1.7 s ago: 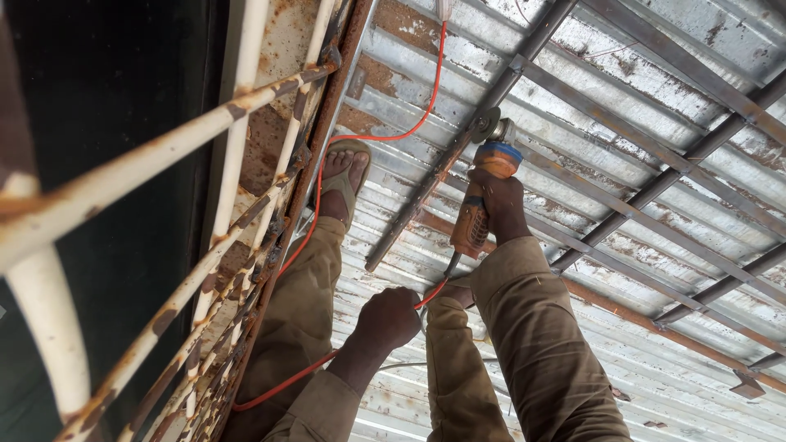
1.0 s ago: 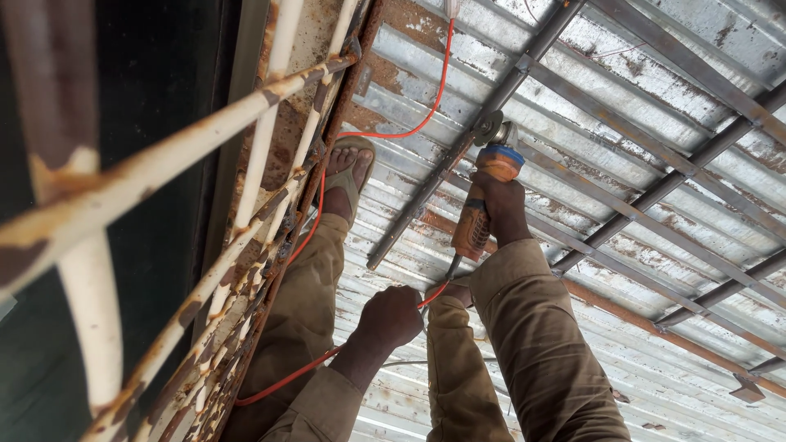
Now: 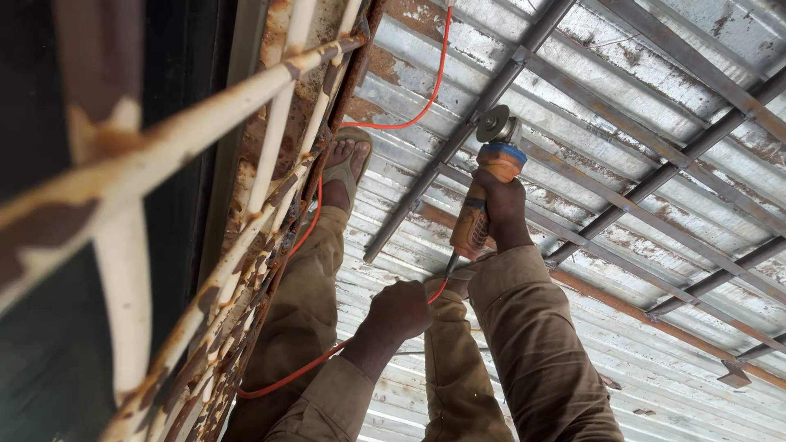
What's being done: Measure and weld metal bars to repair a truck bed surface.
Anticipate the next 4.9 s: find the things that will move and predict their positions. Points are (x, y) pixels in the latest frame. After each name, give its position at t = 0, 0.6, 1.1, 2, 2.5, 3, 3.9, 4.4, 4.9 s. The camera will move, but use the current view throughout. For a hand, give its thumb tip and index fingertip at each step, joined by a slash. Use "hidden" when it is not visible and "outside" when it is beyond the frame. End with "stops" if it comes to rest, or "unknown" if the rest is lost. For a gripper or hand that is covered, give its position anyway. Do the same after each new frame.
orange and blue angle grinder: (490, 180) (499, 197) (491, 166) (486, 171) (486, 171) (487, 168) (490, 162) (489, 166) (494, 177)
right hand: (478, 171)/(481, 169) (491, 185)/(490, 180) (480, 157)/(480, 159) (473, 161)/(476, 164) (473, 160)/(475, 164) (472, 159)/(475, 161) (477, 151)/(479, 157) (474, 156)/(476, 163) (481, 165)/(484, 161)

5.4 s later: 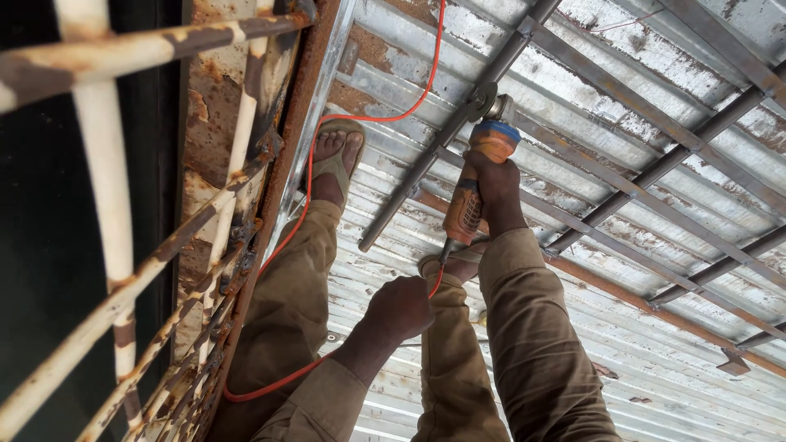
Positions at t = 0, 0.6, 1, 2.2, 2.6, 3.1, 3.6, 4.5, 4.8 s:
orange and blue angle grinder: (483, 163) (484, 165) (481, 163) (526, 115) (531, 109) stops
orange power cord: (292, 233) (292, 235) (292, 235) (312, 212) (305, 215) (305, 211) (303, 211) (308, 196) (313, 188)
left hand: (420, 303)/(417, 300) (421, 308)/(417, 302) (422, 306)/(417, 300) (441, 271)/(452, 250) (438, 272)/(452, 249) (443, 273)/(451, 245) (441, 271)/(456, 241) stops
right hand: (469, 154)/(472, 155) (470, 156)/(472, 159) (466, 154)/(469, 157) (516, 101)/(511, 108) (516, 96)/(516, 106) (519, 90)/(518, 98) stops

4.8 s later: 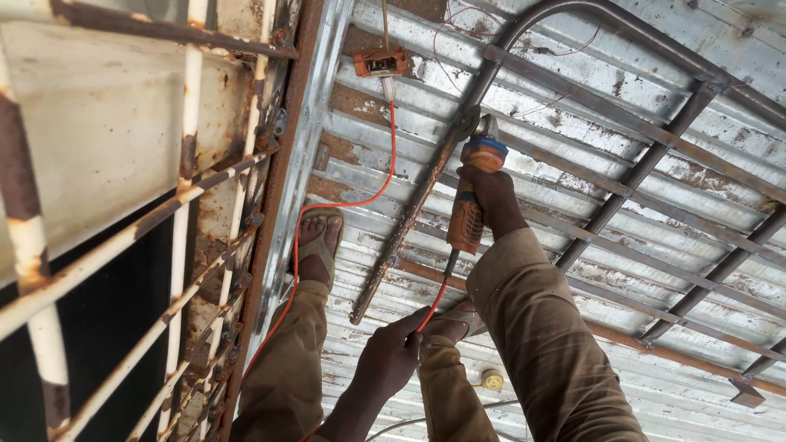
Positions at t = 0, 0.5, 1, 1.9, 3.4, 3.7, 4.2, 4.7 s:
orange and blue angle grinder: (476, 179) (472, 185) (466, 184) (469, 191) (475, 177) (477, 183) (491, 164) (517, 124)
orange power cord: (296, 273) (317, 240) (325, 238) (294, 279) (294, 279) (296, 278) (305, 266) (308, 257)
left hand: (419, 335)/(431, 307) (415, 338)/(426, 311) (411, 335)/(421, 308) (418, 343)/(432, 317) (415, 333)/(431, 305) (417, 336)/(434, 311) (434, 324)/(445, 296) (437, 313)/(447, 278)
right hand: (462, 169)/(465, 175) (459, 171)/(461, 179) (455, 171)/(456, 177) (456, 179)/(457, 186) (462, 169)/(466, 176) (462, 176)/(465, 180) (482, 155)/(480, 157) (505, 115)/(502, 120)

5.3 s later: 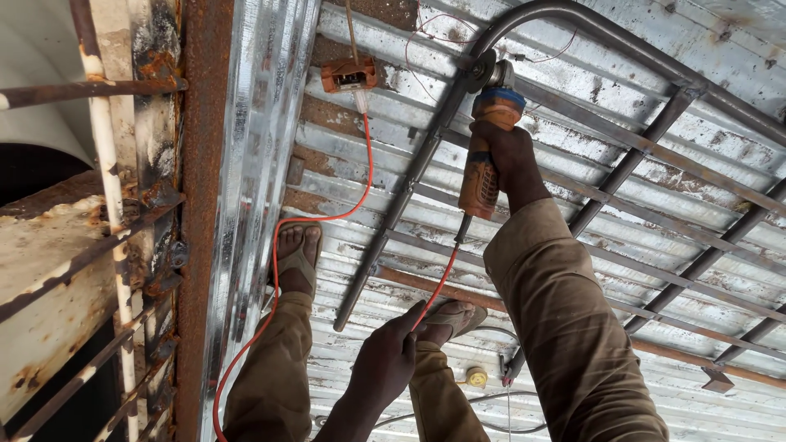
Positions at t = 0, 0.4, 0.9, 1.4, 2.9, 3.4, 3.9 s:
right hand: (478, 136)/(471, 131) (474, 120)/(478, 128) (478, 116)/(483, 123) (478, 111)/(484, 119) (476, 114)/(481, 120) (474, 120)/(481, 125) (478, 125)/(474, 125)

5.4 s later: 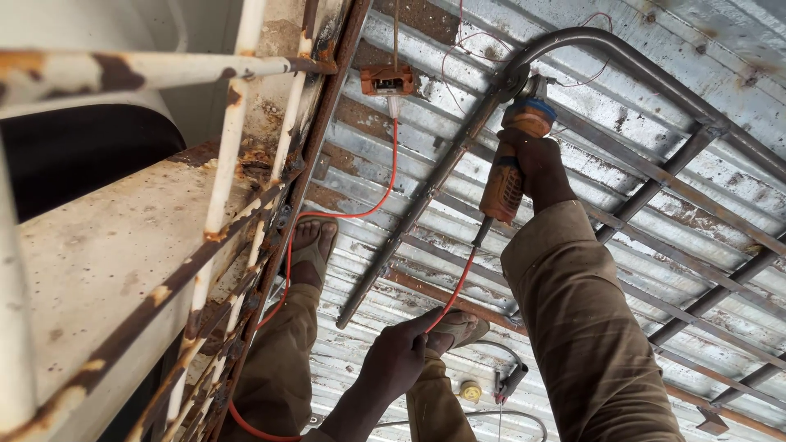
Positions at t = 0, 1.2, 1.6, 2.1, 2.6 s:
orange and blue angle grinder: (517, 144) (523, 152) (515, 148) (512, 153) (474, 338)
orange power cord: (289, 276) (293, 275) (291, 275) (290, 276) (317, 296)
left hand: (422, 333)/(442, 302) (425, 340)/(450, 309) (423, 338)/(447, 305) (423, 338)/(443, 309) (461, 423)/(479, 375)
right hand: (503, 131)/(509, 137) (514, 145)/(512, 148) (501, 138)/(503, 145) (500, 142)/(502, 146) (477, 321)/(455, 317)

